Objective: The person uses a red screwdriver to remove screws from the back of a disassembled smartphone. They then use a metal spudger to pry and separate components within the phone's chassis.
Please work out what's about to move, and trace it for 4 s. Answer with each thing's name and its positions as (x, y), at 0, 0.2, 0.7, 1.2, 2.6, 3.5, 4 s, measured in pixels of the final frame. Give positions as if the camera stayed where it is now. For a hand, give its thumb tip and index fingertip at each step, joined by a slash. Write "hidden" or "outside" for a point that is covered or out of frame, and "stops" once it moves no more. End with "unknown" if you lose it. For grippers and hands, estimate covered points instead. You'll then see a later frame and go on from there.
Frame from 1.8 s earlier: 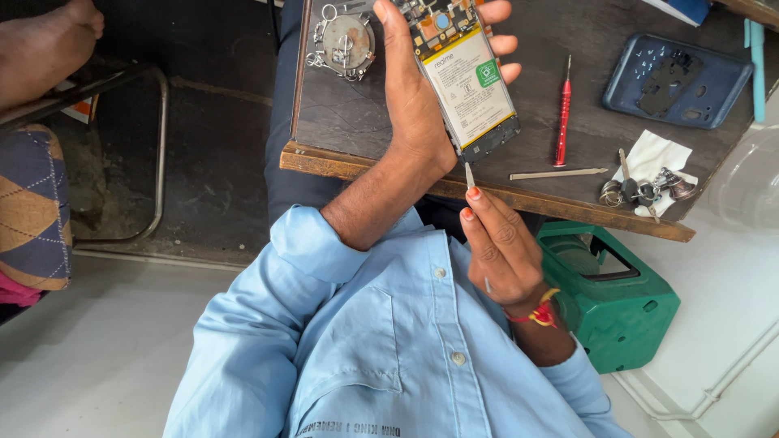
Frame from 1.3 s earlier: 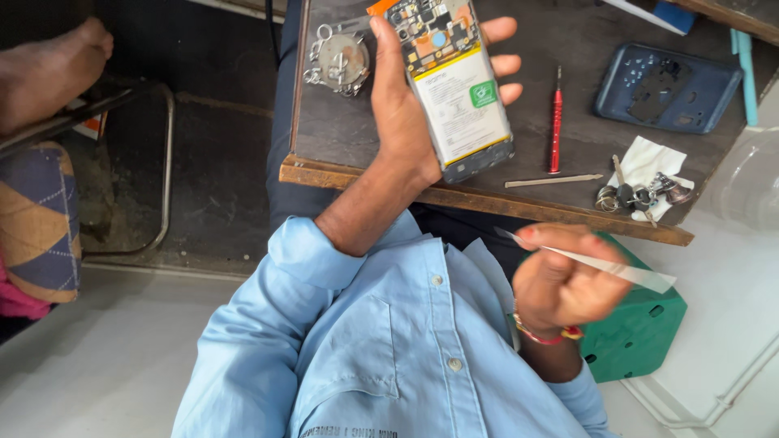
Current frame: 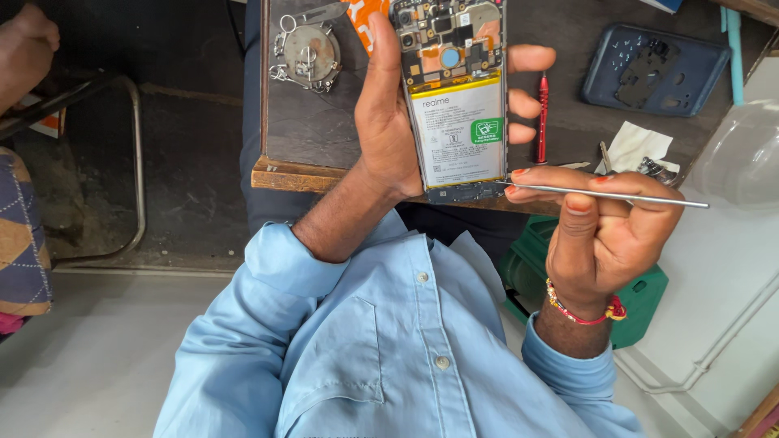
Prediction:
opened smartphone: (455, 95) (456, 96) (473, 101) (470, 101) (452, 87) stops
metal tweezers: (602, 195) (596, 190) (584, 135) (563, 119) hidden (745, 123) (726, 103)
black phone speaker cover: (466, 192) (466, 191) (467, 192) (466, 193) (462, 175) (682, 110) (663, 93)
left hand: (364, 26)/(494, 33) (368, 26)/(501, 33) (395, 24)/(534, 69) (391, 32)/(516, 33) (378, 14)/outside (379, 8)/outside (380, 0)/outside
right hand: (581, 194)/(608, 183) (575, 188)/(597, 181) (565, 148)/(580, 138) (562, 119)/(554, 122) (482, 185)/(502, 158) (679, 130)/(703, 126) (691, 104)/(692, 108)

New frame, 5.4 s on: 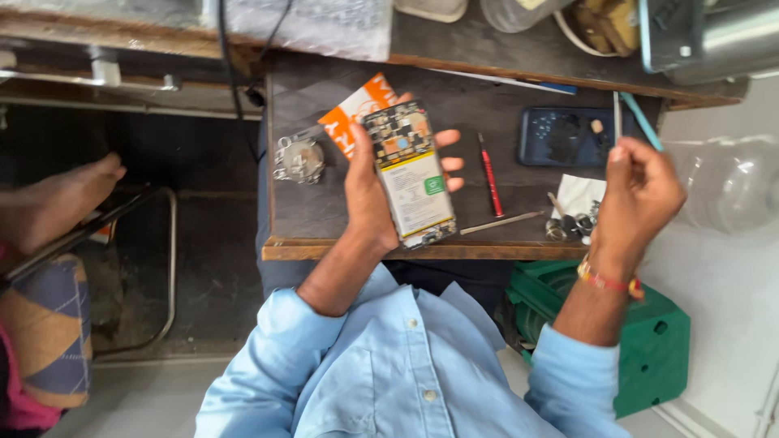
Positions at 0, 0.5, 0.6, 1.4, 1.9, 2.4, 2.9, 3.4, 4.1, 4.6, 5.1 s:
flat metal spudger: (502, 221) (502, 221) (502, 221) (502, 221) (481, 223) (516, 214) (536, 176) (510, 177) (514, 150) (502, 141) (481, 144)
red screwdriver: (489, 176) (489, 176) (487, 174) (483, 166) (493, 163) (493, 163) (493, 163) (487, 144) (397, 115) stops
left hand: (347, 127)/(406, 95) (353, 129)/(421, 98) (356, 130)/(426, 101) (359, 133)/(427, 103) (334, 131)/(395, 93) (342, 134)/(401, 98) (341, 134)/(400, 94) (339, 134)/(398, 95) (342, 131)/(406, 97) (357, 132)/(425, 106) (354, 134)/(420, 103)
right hand: (616, 152)/(617, 145) (484, 190)/(497, 174) (494, 182)/(501, 171) (488, 184)/(496, 178) (492, 227)/(494, 212) (512, 215)/(519, 214) (537, 193)/(546, 181) (495, 180)/(505, 177) (508, 132)/(514, 132) (512, 137)/(513, 133) (497, 138)/(498, 135)

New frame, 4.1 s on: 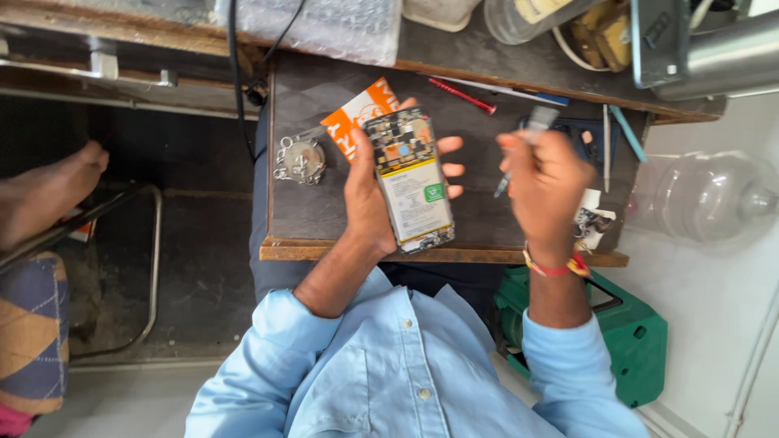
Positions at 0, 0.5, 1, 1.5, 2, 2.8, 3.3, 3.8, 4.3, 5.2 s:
opened smartphone: (410, 180) (420, 184) (416, 181) (419, 181) (420, 180) (422, 181) (422, 182) (422, 180) (419, 179) (426, 184)
flat metal spudger: (521, 153) (506, 144) (484, 147) (482, 145) (474, 146) (505, 143) (435, 159) (466, 163) (444, 168) (516, 171)
left hand: (348, 131)/(411, 99) (362, 133)/(429, 109) (360, 135)/(425, 105) (362, 135)/(428, 104) (363, 134)/(429, 103) (366, 133)/(431, 106) (371, 138)/(432, 109) (369, 142)/(431, 109) (372, 147)/(430, 111) (368, 141)/(433, 114)
right hand: (512, 136)/(517, 136) (515, 141)/(516, 137) (501, 142)/(501, 139) (501, 140)/(502, 139) (493, 138)/(493, 137) (519, 130)/(513, 123) (432, 164)/(444, 152) (453, 157)/(452, 164) (447, 160)/(451, 156) (552, 155)/(529, 170)

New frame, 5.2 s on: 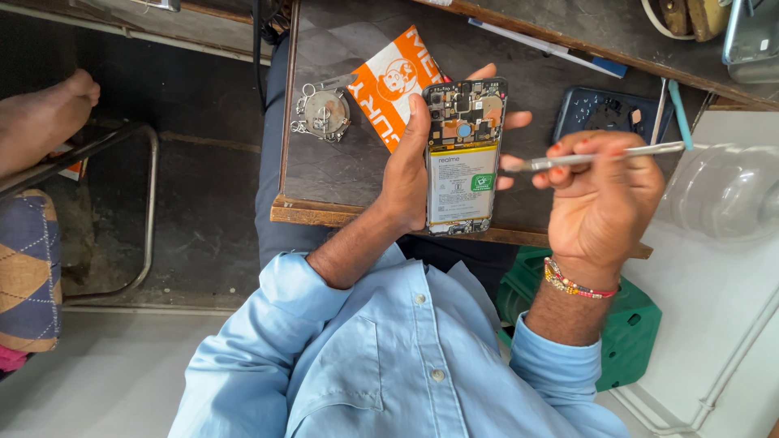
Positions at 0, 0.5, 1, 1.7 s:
flat metal spudger: (596, 157) (561, 148) (558, 145) (548, 127)
right hand: (618, 141)/(584, 154) (552, 147)/(558, 138) (549, 141)/(559, 134) (548, 125)/(550, 121)

